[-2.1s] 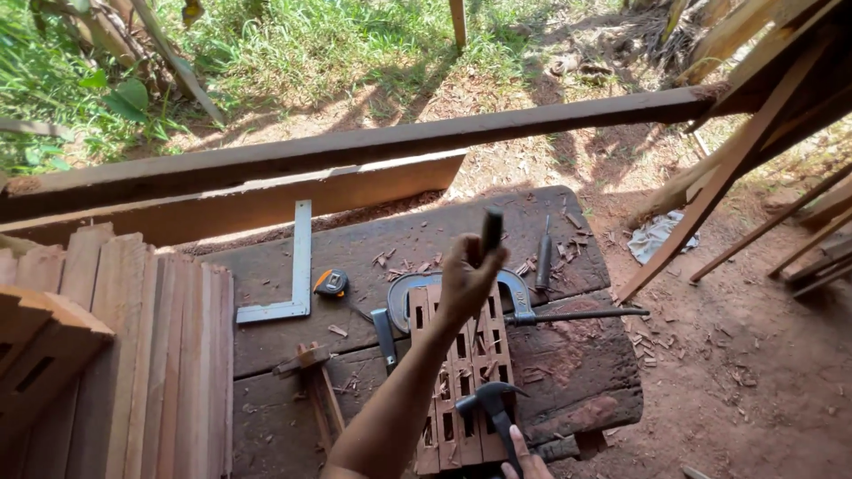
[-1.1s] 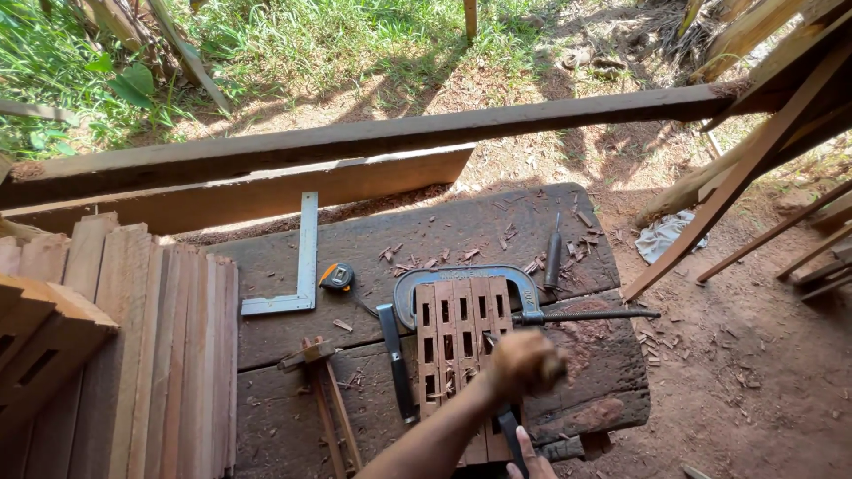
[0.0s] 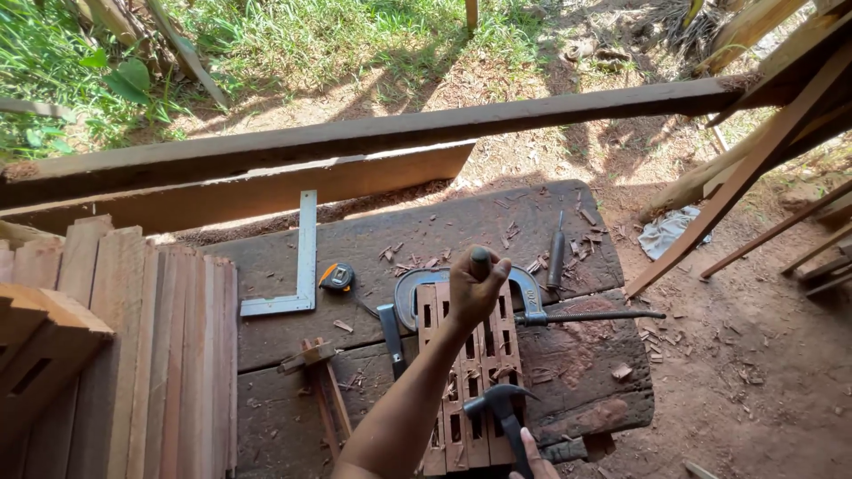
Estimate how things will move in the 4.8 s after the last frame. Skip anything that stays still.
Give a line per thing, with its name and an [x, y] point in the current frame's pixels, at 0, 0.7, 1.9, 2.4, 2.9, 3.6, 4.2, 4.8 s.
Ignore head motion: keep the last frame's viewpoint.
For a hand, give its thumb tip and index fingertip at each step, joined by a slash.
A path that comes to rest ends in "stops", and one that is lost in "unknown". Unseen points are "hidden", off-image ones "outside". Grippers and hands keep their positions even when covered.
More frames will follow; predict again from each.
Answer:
dark-handled wood chisel: [482, 277] [489, 274] [473, 268] [474, 259] [471, 272] [465, 269] [479, 342] [496, 384]
black claw hammer: [513, 432] [573, 246] [552, 234] [535, 189] [560, 225] [619, 372] [633, 425] [560, 406]
left hand: [507, 263]/[497, 270] [512, 261]/[500, 274] [486, 234]/[482, 237] [488, 231]/[480, 237] [485, 240]/[478, 253] [468, 254]/[476, 252] [507, 346]/[501, 350] [530, 367]/[529, 351]
right hand: [512, 472]/[523, 428] [567, 273]/[552, 216] [559, 262]/[546, 204] [529, 198]/[500, 161] [522, 229]/[495, 201] [610, 388]/[623, 349] [621, 443]/[635, 396] [555, 442]/[548, 388]

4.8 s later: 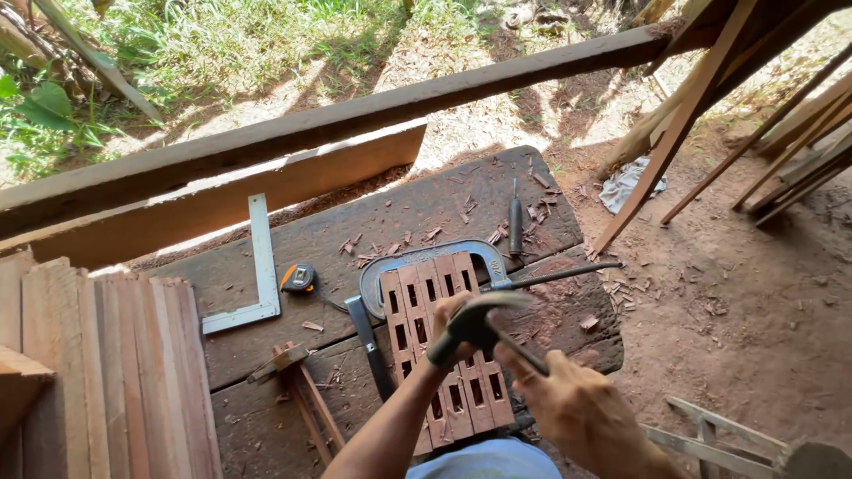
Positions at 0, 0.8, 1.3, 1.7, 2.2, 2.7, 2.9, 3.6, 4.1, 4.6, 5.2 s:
dark-handled wood chisel: [465, 347] [492, 390] [425, 272] [434, 277] [453, 296] [444, 309] [465, 279] [453, 278] [458, 273] [449, 279] [436, 244]
black claw hammer: [522, 354] [564, 409] [576, 417] [573, 401] [581, 336] [573, 351] [580, 371] [690, 293] [582, 260] [598, 350] [585, 353]
left hand: [492, 324]/[491, 310] [544, 431]/[518, 425] [465, 262]/[451, 258] [461, 263]/[449, 277] [477, 283]/[467, 294] [470, 295]/[455, 308] [491, 263]/[471, 278] [477, 261]/[463, 278] [480, 259]/[472, 266] [485, 277]/[467, 291] [417, 198]/[435, 209]
right hand: [523, 389]/[508, 339] [561, 440]/[571, 397] [569, 444]/[584, 410] [567, 429]/[582, 386] [564, 370]/[571, 319] [569, 382]/[577, 330] [581, 403]/[589, 356] [635, 303]/[640, 266] [561, 285]/[565, 233] [597, 381]/[606, 336] [585, 385]/[594, 344]

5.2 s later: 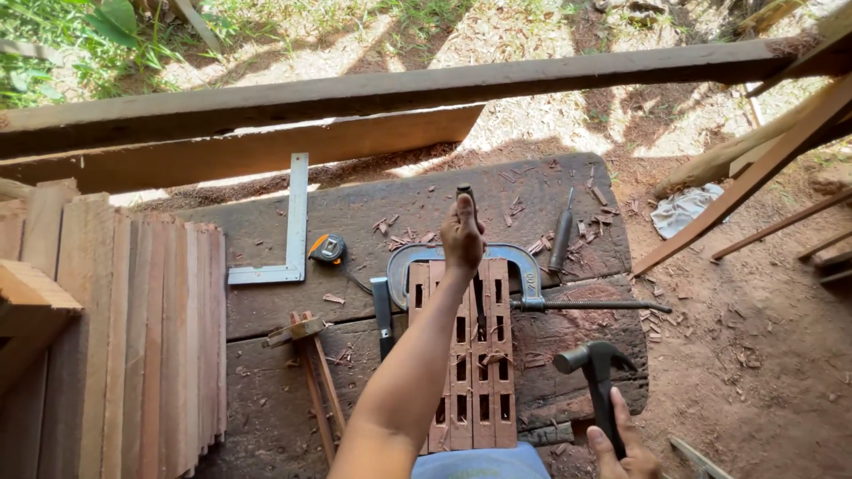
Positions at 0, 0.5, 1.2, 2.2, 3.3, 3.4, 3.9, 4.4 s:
dark-handled wood chisel: [473, 253] [472, 260] [476, 244] [475, 238] [469, 257] [462, 273] [464, 245] [470, 315]
black claw hammer: [603, 403] [609, 393] [608, 393] [556, 174] [546, 228] [532, 229] [611, 357] [615, 415]
left hand: [465, 201]/[480, 215] [478, 235]/[492, 240] [482, 211]/[489, 230] [495, 215]/[488, 224] [488, 234]/[483, 248] [478, 251]/[480, 266] [471, 229]/[479, 233] [501, 314]/[496, 303]
right hand: [595, 437]/[616, 396] [600, 426]/[622, 385] [589, 421]/[624, 372] [548, 199]/[538, 144] [514, 229]/[496, 190] [521, 242]/[513, 197] [595, 374]/[613, 328] [597, 435]/[622, 384]

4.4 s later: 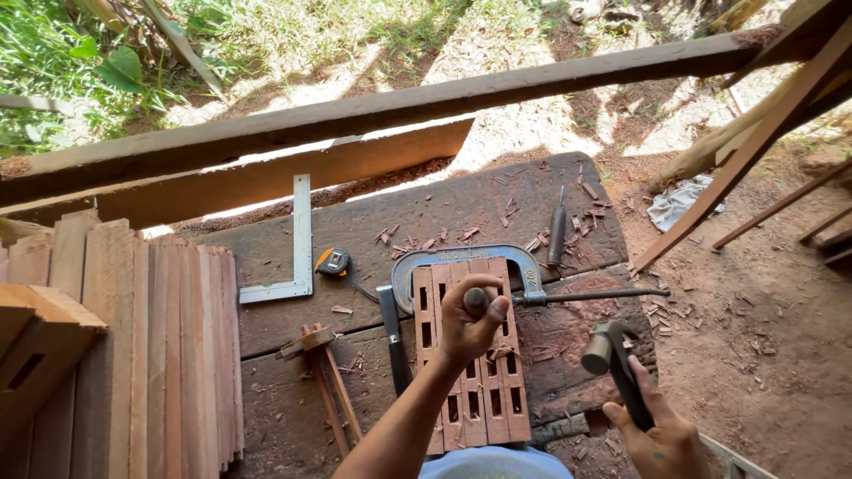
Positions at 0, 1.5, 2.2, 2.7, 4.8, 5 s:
dark-handled wood chisel: [478, 305] [472, 276] [508, 401] [476, 295] [454, 225] [462, 238]
black claw hammer: [630, 392] [604, 430] [599, 456] [598, 457] hidden hidden
left hand: [507, 300]/[502, 291] [497, 252]/[488, 265] [547, 438]/[525, 423] [513, 285]/[494, 284] [434, 174]/[451, 183] [474, 215]/[470, 215]
right hand: [615, 414]/[633, 361] [600, 458]/[621, 410] outside/[613, 441] outside/[611, 448] unknown

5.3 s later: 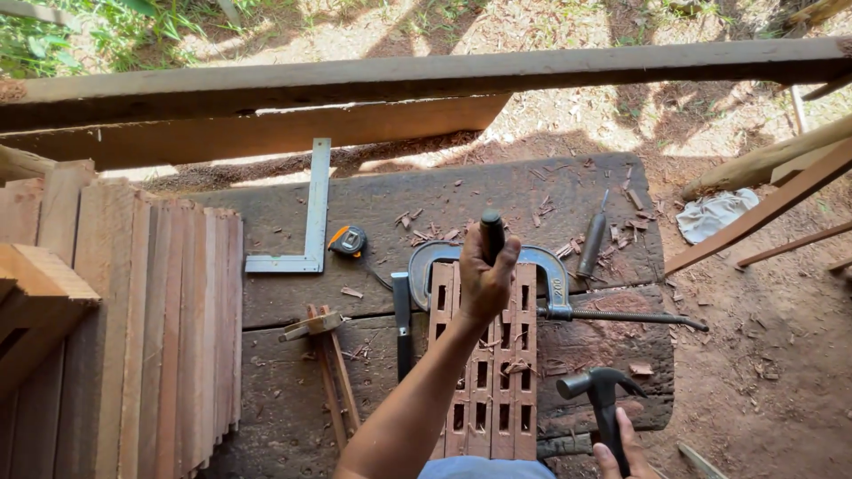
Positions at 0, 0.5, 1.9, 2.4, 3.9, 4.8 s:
dark-handled wood chisel: [494, 255] [519, 280] [518, 253] [509, 249] [376, 394] [506, 432]
left hand: [514, 240]/[509, 235] [544, 276]/[539, 267] [528, 235]/[533, 227] [541, 235]/[530, 246] [358, 376]/[373, 344] [550, 440]/[544, 430]
right hand: [604, 448]/[622, 414] [600, 453]/[619, 420] [591, 467]/[612, 434] [595, 469]/[616, 439] [507, 462]/[521, 425] [499, 464]/[522, 426]

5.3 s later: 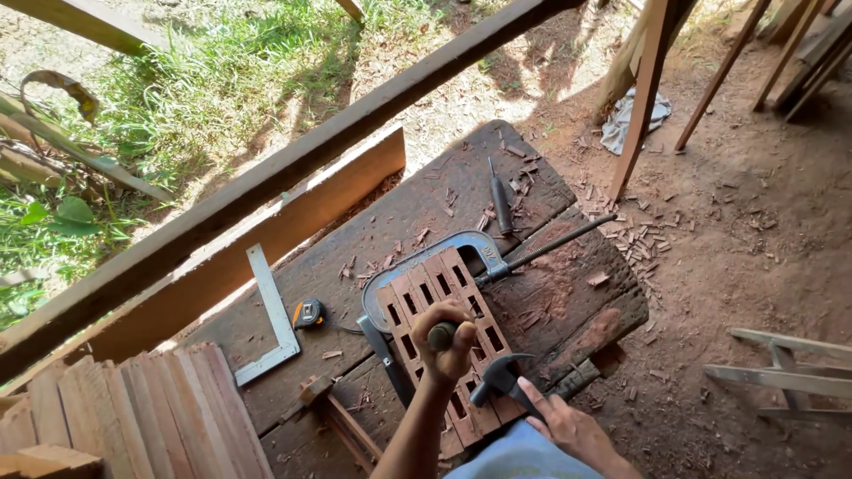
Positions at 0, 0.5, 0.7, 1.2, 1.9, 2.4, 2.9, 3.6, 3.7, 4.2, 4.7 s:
dark-handled wood chisel: [443, 339] [438, 340] [433, 342] [429, 354] [426, 350] hidden hidden [417, 292] [425, 302] [412, 279] [421, 283]
black claw hammer: [522, 398] [524, 399] [523, 400] [526, 399] [563, 391] [514, 358] [520, 353] [538, 400] stops
left hand: [470, 327]/[469, 327] [464, 328]/[465, 327] [461, 333]/[462, 331] [454, 344]/[456, 340] [452, 339]/[457, 338] [485, 324]/[480, 314] [486, 318]/[487, 318] [450, 280]/[435, 254] [462, 279]/[447, 276] [437, 263]/[434, 268] [426, 259]/[424, 268]
right hand: [532, 424]/[528, 379] [535, 426]/[533, 379] [535, 429]/[533, 380] [535, 428]/[534, 379] [568, 416]/[566, 367] [538, 380]/[508, 325] [531, 381]/[513, 325] [550, 427]/[543, 389] stops

